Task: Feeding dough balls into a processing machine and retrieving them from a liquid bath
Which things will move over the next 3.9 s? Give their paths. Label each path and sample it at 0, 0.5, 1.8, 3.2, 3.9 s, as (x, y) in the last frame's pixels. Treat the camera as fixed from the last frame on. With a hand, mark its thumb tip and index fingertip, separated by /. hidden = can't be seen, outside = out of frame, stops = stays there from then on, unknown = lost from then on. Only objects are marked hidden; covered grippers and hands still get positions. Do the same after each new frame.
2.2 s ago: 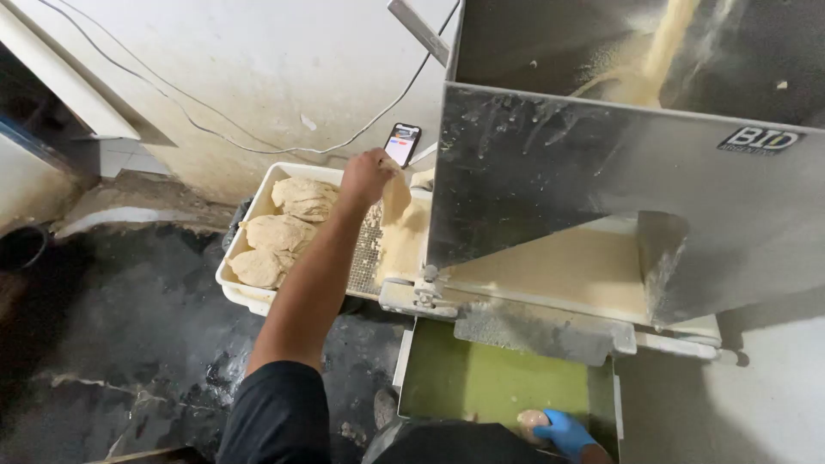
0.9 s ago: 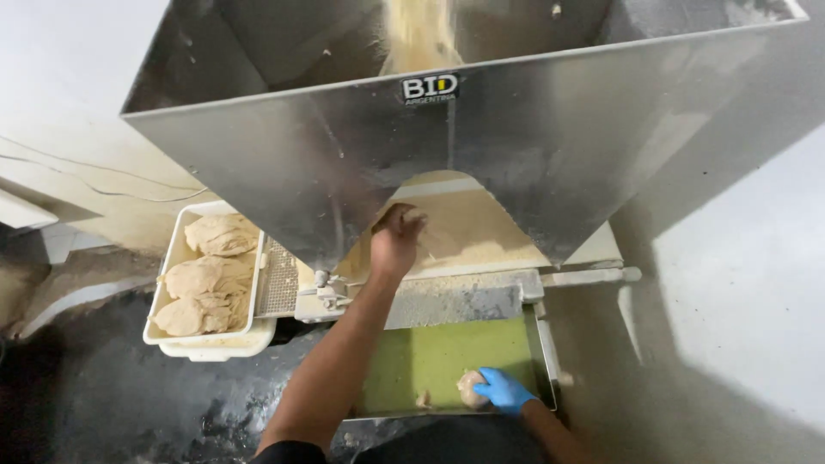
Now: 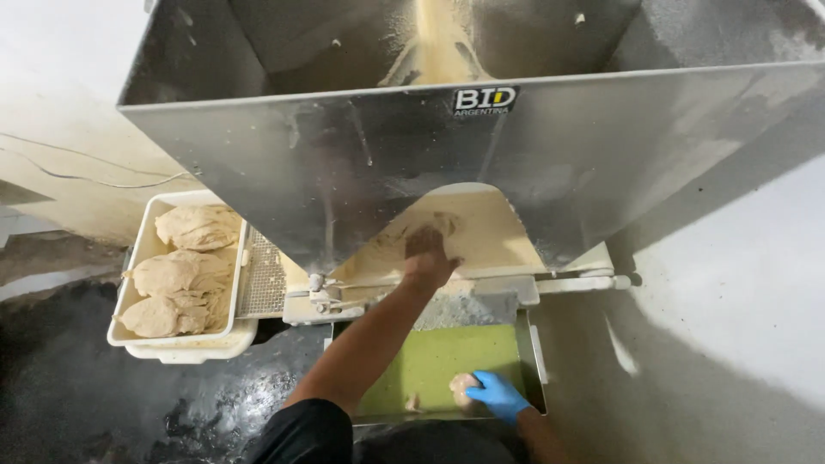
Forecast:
breaded chicken fillet: (425, 229) (406, 231) (298, 241) (307, 220) (241, 231)
chicken fillet: (464, 389) (454, 360) (360, 341) (297, 260) (297, 260)
left hand: (464, 261)/(439, 229) (394, 311)/(405, 289) (312, 239)/(299, 237) (265, 202)/(271, 198) (202, 217)/(204, 211)
right hand: (466, 392)/(473, 390) (486, 367)/(483, 365) (480, 339)/(484, 329) (466, 394)/(483, 359) (482, 406)/(467, 373)

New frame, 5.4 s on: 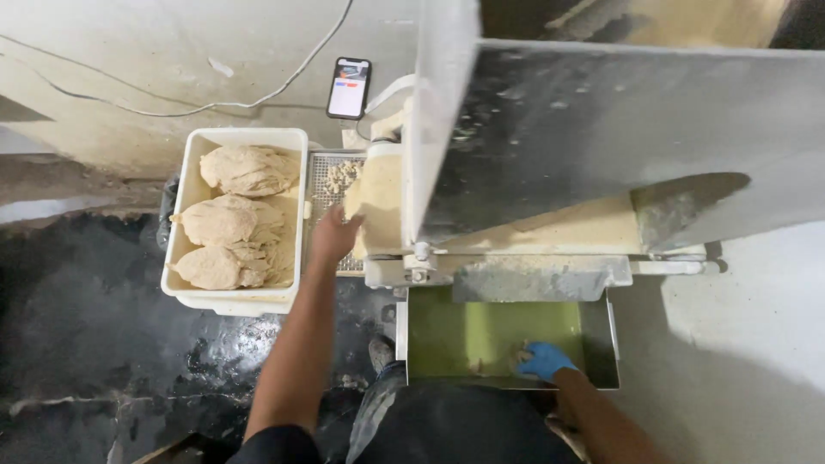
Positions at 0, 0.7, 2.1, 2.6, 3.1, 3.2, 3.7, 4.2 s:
breaded chicken fillet: (528, 235) hidden hidden hidden hidden hidden (348, 202) (341, 166)
chicken fillet: hidden (354, 194) (400, 329) (546, 205) (573, 214) (573, 214) hidden hidden
chicken fillet: (520, 357) (526, 360) (499, 352) (502, 362) (513, 357) (515, 345) (510, 343) (498, 334)
left hand: (360, 215)/(344, 212) (347, 191)/(348, 188) (383, 316)/(379, 297) (535, 213)/(537, 197) (360, 216)/(345, 222) (363, 188)/(369, 217) (346, 192)/(331, 184) (327, 164)/(315, 132)
right hand: (515, 370)/(524, 356) (515, 368)/(523, 348) (498, 355)/(498, 345) (500, 345)/(500, 351) (518, 343)/(524, 355) (515, 331)/(512, 337) (516, 346)/(529, 325) (497, 333)/(501, 333)

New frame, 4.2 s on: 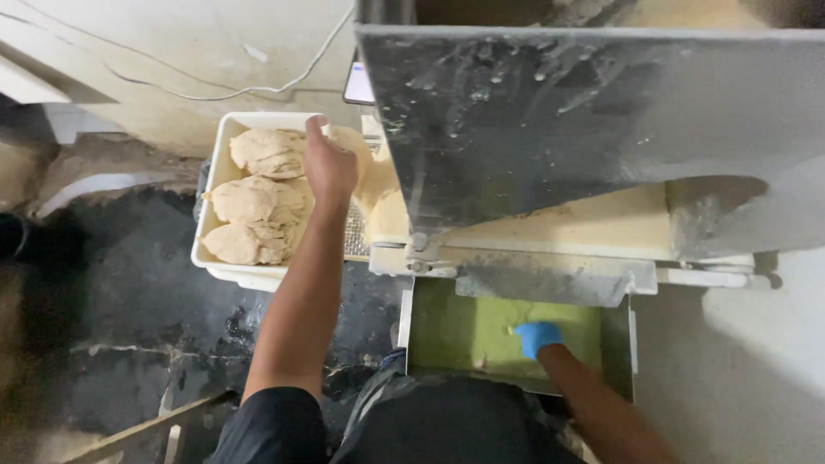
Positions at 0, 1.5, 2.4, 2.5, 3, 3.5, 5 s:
breaded chicken fillet: (348, 155) (253, 197) (238, 198) stops
chicken fillet: hidden hidden (373, 195) (368, 187) (355, 172) (342, 166) (208, 119)
chicken fillet: (513, 331) (592, 351) (579, 351) (582, 346) (571, 308) (552, 199) hidden
left hand: (335, 152)/(324, 120) (214, 200)/(216, 186) (360, 187)/(355, 188) (354, 177)/(350, 176) (347, 154)/(336, 142) (337, 144)/(334, 136) (189, 115)/(200, 111)
right hand: (511, 330)/(517, 331) (609, 367)/(592, 343) (601, 358)/(610, 348) (596, 350)/(602, 354) (596, 300)/(600, 289) (509, 218)/(524, 215) (534, 349)/(535, 332)

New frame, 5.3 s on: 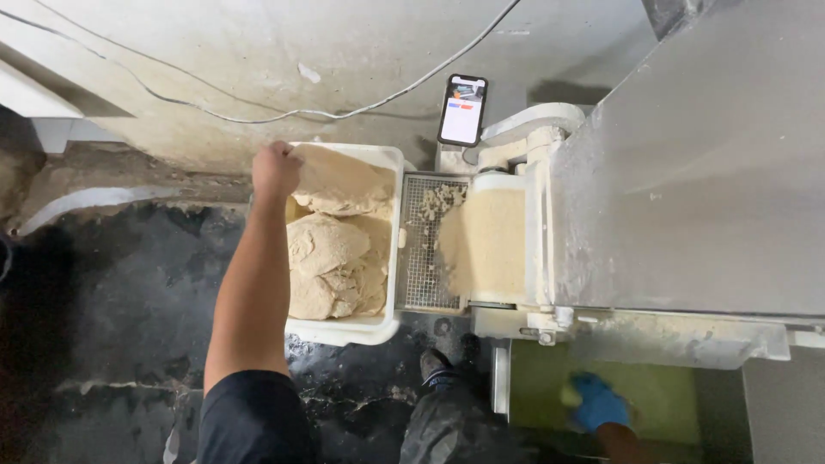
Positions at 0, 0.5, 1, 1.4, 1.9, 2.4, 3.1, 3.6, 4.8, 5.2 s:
chicken fillet: (338, 175) (324, 187) stops
chicken fillet: hidden hidden (482, 245) (480, 225) (479, 224) (478, 234) (567, 416) (728, 263) hidden hidden
chicken fillet: (571, 394) (567, 392) (563, 390) (569, 375) (590, 374) (599, 398) (604, 392) (608, 388) (691, 396) (635, 412)
left hand: (298, 159)/(292, 164) (397, 180)/(386, 172) (485, 229)/(464, 224) (464, 223)/(460, 214) (467, 201)/(460, 188) (453, 219)/(451, 199) (550, 422)/(545, 381) (673, 269)/(666, 260) (534, 387)/(529, 374) (507, 365)/(502, 356)
right hand: (571, 413)/(572, 374) (564, 395)/(582, 370) (569, 384)/(560, 370) (584, 383)/(578, 370) (605, 369)/(600, 354) (602, 400)/(603, 396) (583, 365)/(594, 336) (615, 387)/(610, 379) (729, 409)/(716, 393) (653, 405)/(647, 393)

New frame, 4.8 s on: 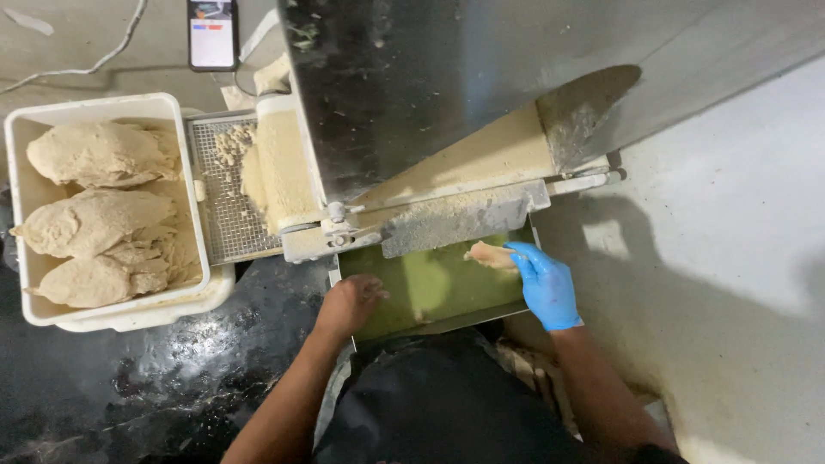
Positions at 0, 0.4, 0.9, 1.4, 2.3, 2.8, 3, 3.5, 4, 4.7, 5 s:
chicken fillet: hidden hidden (283, 154) (284, 173) (277, 158) (129, 136) (97, 121) (123, 150) (93, 147) stops
chicken fillet: (491, 255) (469, 288) (514, 142) hidden hidden hidden hidden hidden hidden (284, 156) (282, 145)
small chicken fillet: hidden hidden hidden hidden hidden (472, 296) (472, 298) (473, 307) (470, 301) (466, 284) (487, 273)
left hand: (380, 296)/(376, 286) (337, 281)/(334, 275) (292, 156)/(269, 154) (286, 163)/(276, 166) (260, 153)/(252, 140) (95, 111)/(99, 94) (64, 105)/(76, 88) (61, 150)/(59, 137) (236, 148)/(238, 149) (273, 145)/(258, 153) (250, 133)/(255, 118)
right hand: (516, 255)/(507, 246) (478, 276)/(476, 269) (522, 141)/(528, 133) (443, 280)/(449, 252) (492, 316)/(491, 303) (471, 305)/(474, 303) (467, 296)/(475, 302) (486, 304)/(494, 299) (482, 303)/(488, 292) (477, 286)/(477, 278) (487, 269)/(489, 276)

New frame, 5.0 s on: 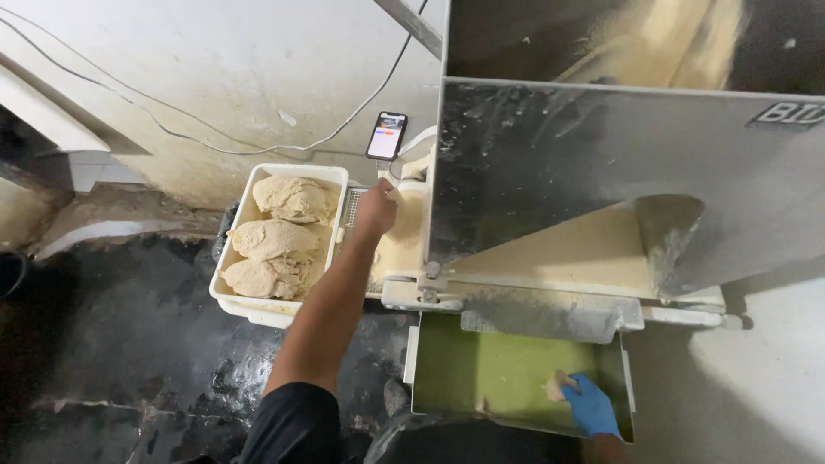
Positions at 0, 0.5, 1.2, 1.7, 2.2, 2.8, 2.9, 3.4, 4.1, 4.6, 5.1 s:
chicken fillet: (404, 217) (390, 188) (430, 343) (535, 227) (515, 231) hidden hidden hidden hidden hidden (396, 204)
small chicken fillet: (559, 385) (560, 387) (557, 386) (572, 379) (583, 355) (600, 247) hidden hidden hidden hidden hidden
left hand: (385, 203)/(392, 194) (371, 172)/(380, 162) (419, 315)/(429, 311) (504, 235)/(516, 242) (506, 275)/(501, 253) (427, 359)/(425, 351) (425, 360)/(424, 350) (369, 314)/(365, 306) (470, 251)/(464, 240) (464, 221)/(458, 209) (388, 189)/(383, 179)
right hand: (560, 381)/(562, 391) (563, 388)/(565, 386) (554, 387)/(555, 386) (571, 380)/(567, 380) (581, 358)/(574, 349) (599, 248)/(597, 244) (576, 238)/(577, 226) (463, 363)/(470, 337) (536, 348)/(549, 339) (555, 361)/(566, 358) (558, 379)/(565, 369)

